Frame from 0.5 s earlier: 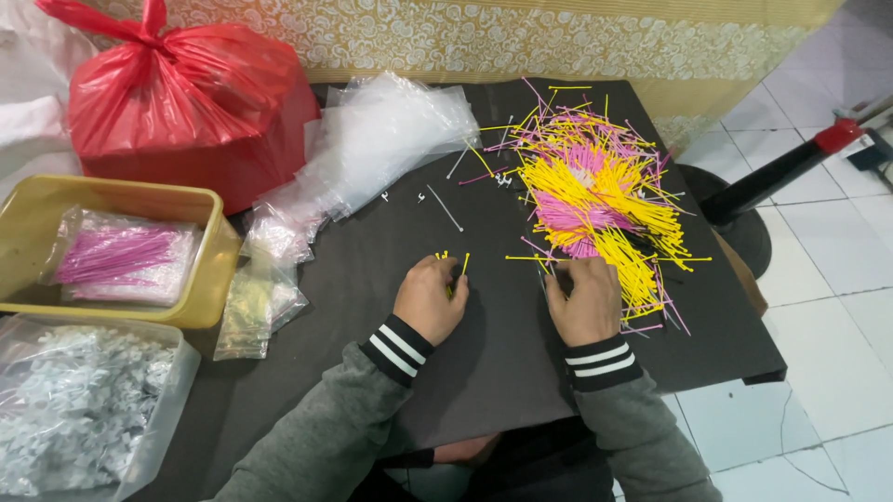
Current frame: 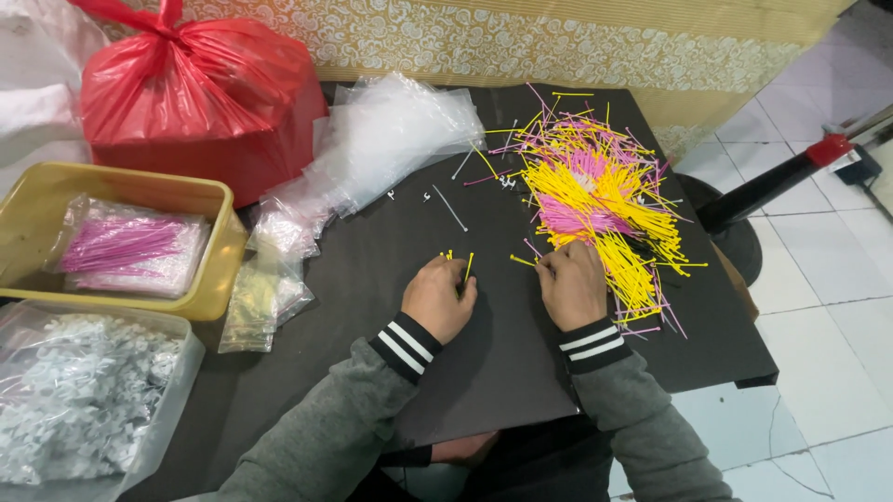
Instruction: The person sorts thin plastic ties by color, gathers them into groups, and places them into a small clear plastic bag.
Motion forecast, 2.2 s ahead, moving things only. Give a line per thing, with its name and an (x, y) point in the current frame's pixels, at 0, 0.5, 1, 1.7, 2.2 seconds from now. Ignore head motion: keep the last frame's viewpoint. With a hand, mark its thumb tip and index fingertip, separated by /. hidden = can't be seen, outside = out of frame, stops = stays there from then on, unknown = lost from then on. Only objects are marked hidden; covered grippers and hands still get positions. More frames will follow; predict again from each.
single yellow plastic tie: (533, 265) (491, 284) (482, 290) (484, 281) (484, 282)
left hand: (470, 280)/(462, 267) (440, 271)/(440, 262) (504, 343)/(479, 249) (499, 329)/(426, 253) (504, 326)/(484, 256)
right hand: (541, 267)/(545, 265) (489, 268)/(495, 273) (497, 298)/(492, 293) (510, 297)/(498, 275) (545, 294)/(545, 273)

